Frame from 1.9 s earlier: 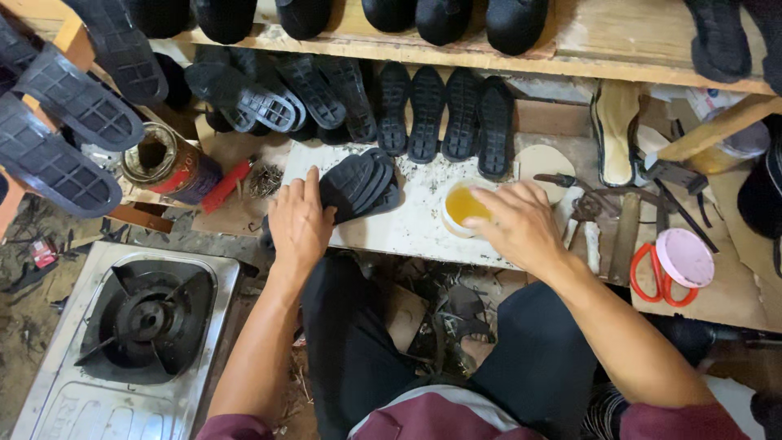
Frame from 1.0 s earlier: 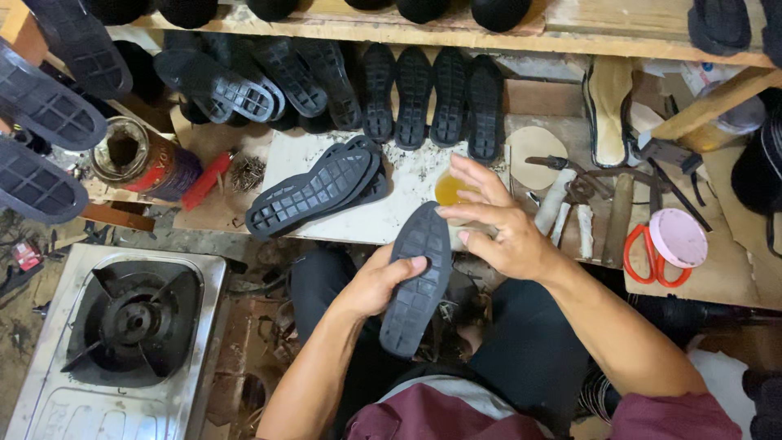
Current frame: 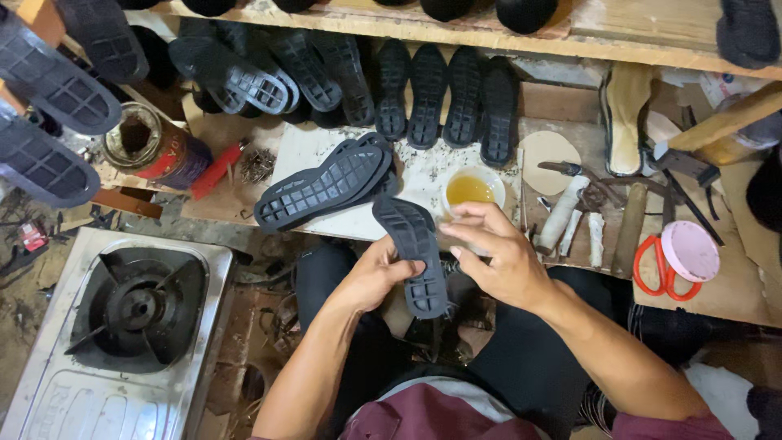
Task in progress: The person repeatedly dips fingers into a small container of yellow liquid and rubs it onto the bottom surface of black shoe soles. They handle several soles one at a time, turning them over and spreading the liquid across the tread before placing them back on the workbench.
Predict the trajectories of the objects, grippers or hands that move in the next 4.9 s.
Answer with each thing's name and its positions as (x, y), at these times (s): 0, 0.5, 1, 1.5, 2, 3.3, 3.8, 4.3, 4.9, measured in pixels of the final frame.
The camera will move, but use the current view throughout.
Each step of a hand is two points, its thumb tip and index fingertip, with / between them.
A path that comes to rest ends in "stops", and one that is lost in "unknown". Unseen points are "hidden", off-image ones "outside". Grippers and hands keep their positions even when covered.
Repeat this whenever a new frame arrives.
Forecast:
black rubber shoe sole: (414, 255) (417, 252) (398, 214) (402, 235) (417, 259) (425, 267) (395, 249) (415, 260) (397, 221)
left hand: (423, 267)/(435, 244) (414, 261)/(426, 231) (411, 232)/(413, 204) (400, 266)/(415, 234) (425, 273)/(429, 245) (425, 269)/(427, 230) (400, 269)/(397, 225) (414, 281)/(425, 242) (406, 259)/(406, 215)
right hand: (457, 253)/(443, 225) (459, 251)/(438, 249) (455, 256)/(432, 254) (476, 235)/(488, 175) (452, 228)/(454, 191) (466, 254)/(438, 246) (483, 232)/(476, 217) (456, 266)/(434, 237) (455, 263)/(430, 264)

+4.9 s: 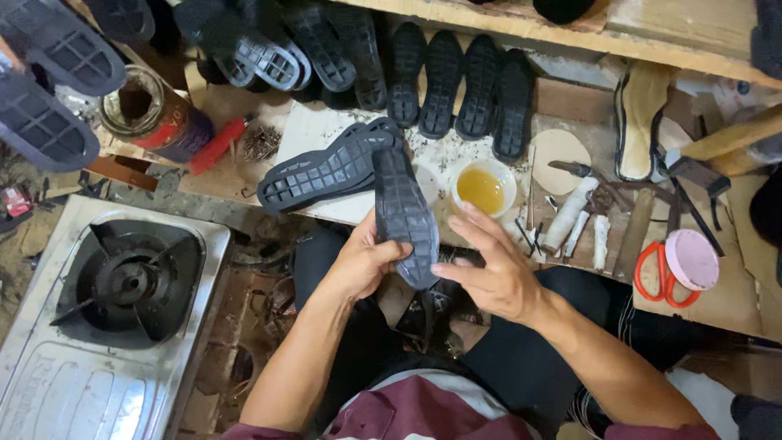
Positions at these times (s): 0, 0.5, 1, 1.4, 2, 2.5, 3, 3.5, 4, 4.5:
black rubber shoe sole: (402, 210) (395, 199) (404, 262) (392, 282) (414, 261) (402, 240) (398, 229) (448, 218) outside outside
left hand: (409, 250)/(411, 205) (414, 227)/(403, 185) (366, 255)/(407, 238) (328, 252)/(407, 229) (338, 232)/(426, 210) (336, 206)/(417, 182) (332, 216)/(354, 169) (355, 211)/(397, 167) (367, 243)/(411, 220) (362, 260)/(391, 238)
right hand: (459, 257)/(435, 257) (461, 259)/(432, 256) (472, 250)/(472, 186) (462, 221)/(477, 189) (427, 301)/(420, 267) (410, 307)/(403, 274) (402, 299)/(416, 242) (445, 291)/(461, 234) (720, 182)/outside (689, 41)/outside

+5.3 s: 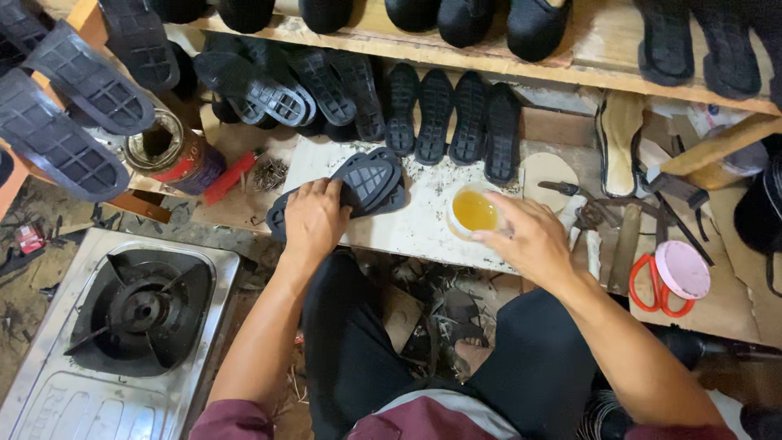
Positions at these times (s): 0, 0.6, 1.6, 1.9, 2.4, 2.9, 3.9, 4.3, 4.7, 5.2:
black rubber shoe sole: (335, 196) (368, 283) (408, 267) (412, 267) (410, 294) (412, 268) (422, 243) (409, 218) (403, 214) (441, 290)
left hand: (351, 207)/(338, 173) (368, 254)/(378, 251) (397, 242)/(407, 230) (409, 265)/(416, 249) (412, 288)/(428, 266) (406, 254)/(418, 237) (423, 285)/(432, 239) (423, 255)/(422, 214) (433, 274)/(425, 229) (435, 301)/(447, 273)
right hand: (480, 238)/(488, 200) (477, 243)/(490, 241) (449, 299)/(436, 281) (451, 263)/(451, 229) (481, 254)/(480, 245) (458, 285)/(435, 273) (465, 293)/(437, 281) (473, 277)/(448, 271) (463, 272)/(476, 218) (467, 249)/(468, 203)

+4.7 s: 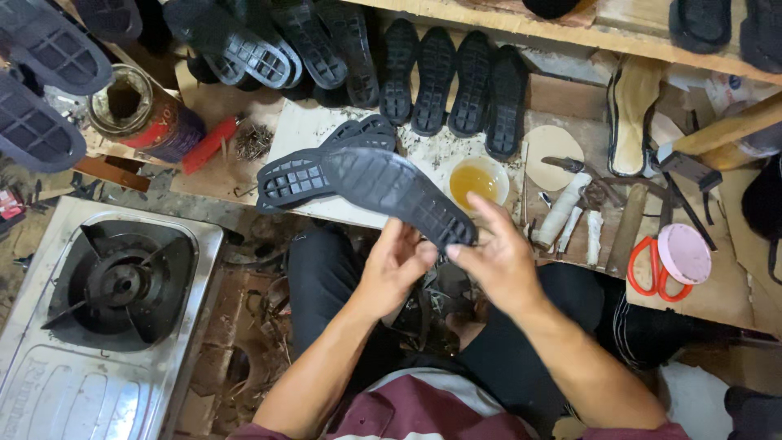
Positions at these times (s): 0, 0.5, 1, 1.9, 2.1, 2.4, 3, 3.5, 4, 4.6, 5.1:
black rubber shoe sole: (396, 191) (433, 271) (406, 258) (431, 265) (426, 260) (430, 235) (413, 244) (408, 241) (413, 227) (399, 197) (427, 292)
left hand: (426, 253)/(420, 205) (427, 279)/(441, 251) (404, 261)/(413, 233) (426, 271)/(440, 247) (422, 257)/(432, 231) (425, 269)/(432, 222) (405, 267)/(423, 230) (404, 270)/(416, 227) (407, 261)/(418, 211) (408, 223)/(403, 183) (396, 315)/(432, 295)
right hand: (458, 251)/(474, 195) (463, 227)/(466, 179) (474, 219)/(487, 206) (479, 234)/(453, 212) (467, 259)/(448, 254) (459, 264)/(454, 233) (467, 262)/(443, 258) (472, 230)/(479, 210) (466, 261)/(439, 256) (463, 259)/(430, 258) (483, 282)/(446, 239)

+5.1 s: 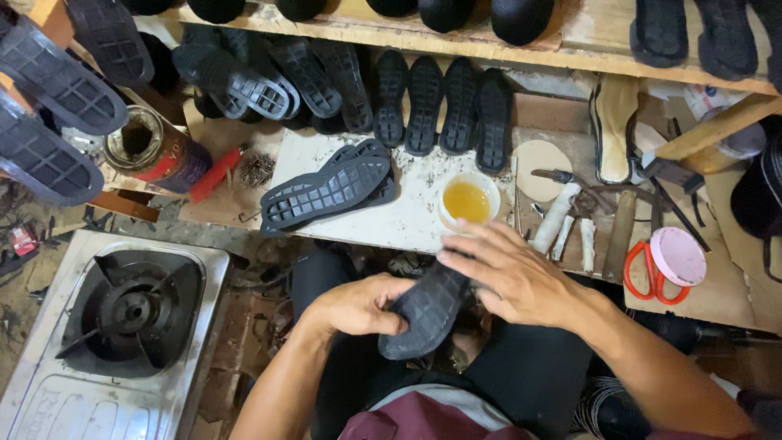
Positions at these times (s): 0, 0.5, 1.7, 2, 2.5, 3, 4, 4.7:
black rubber shoe sole: (428, 306) (477, 263) (768, 15) outside (594, 29) stops
black rubber shoe sole: (326, 192) (326, 192) (326, 192) (326, 192) (326, 192) (327, 189) (395, 293) (416, 267)
left hand: (399, 330)/(433, 309) (367, 283)/(374, 227) (360, 294)/(371, 262) (377, 298)/(389, 262) (356, 276)/(360, 245) (335, 204)/(325, 167) (401, 272)/(415, 249) (415, 253)/(423, 226)
right hand: (482, 293)/(443, 252) (539, 292)/(520, 233) outside outside (563, 84)/(584, 43) (483, 215)/(489, 193) (476, 260)/(458, 240) (469, 256)/(442, 250)

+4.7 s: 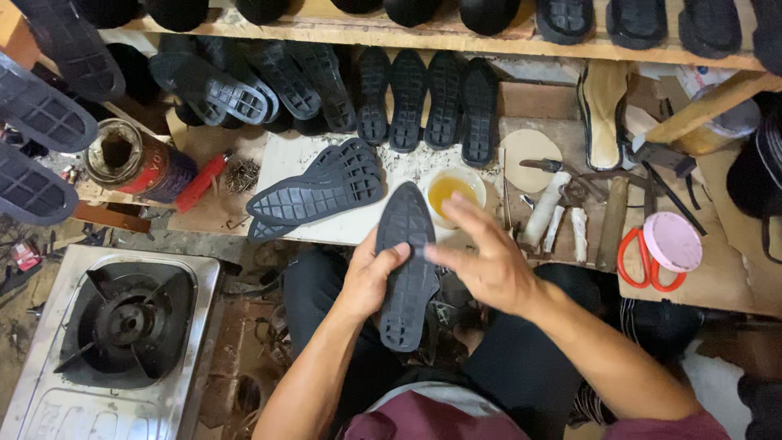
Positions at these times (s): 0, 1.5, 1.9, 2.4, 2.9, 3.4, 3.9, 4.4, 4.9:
black rubber shoe sole: (404, 265) (400, 235) (393, 223) (396, 228) (419, 268) (403, 267) (418, 280) (417, 266) (411, 256)
left hand: (404, 251)/(412, 223) (403, 262)/(412, 220) (397, 239)/(398, 208) (405, 270)/(413, 235) (416, 284)/(420, 249) (400, 274)/(398, 238) (412, 283)/(421, 239) (412, 272)/(415, 236) (411, 280)/(417, 239)
right hand: (458, 252)/(429, 247) (450, 261)/(430, 262) (450, 261)/(428, 264) (457, 248)/(466, 189) (439, 222)/(443, 182) (460, 225)/(475, 224) (469, 227)/(438, 213) (454, 264)/(427, 260) (451, 268)/(436, 247)

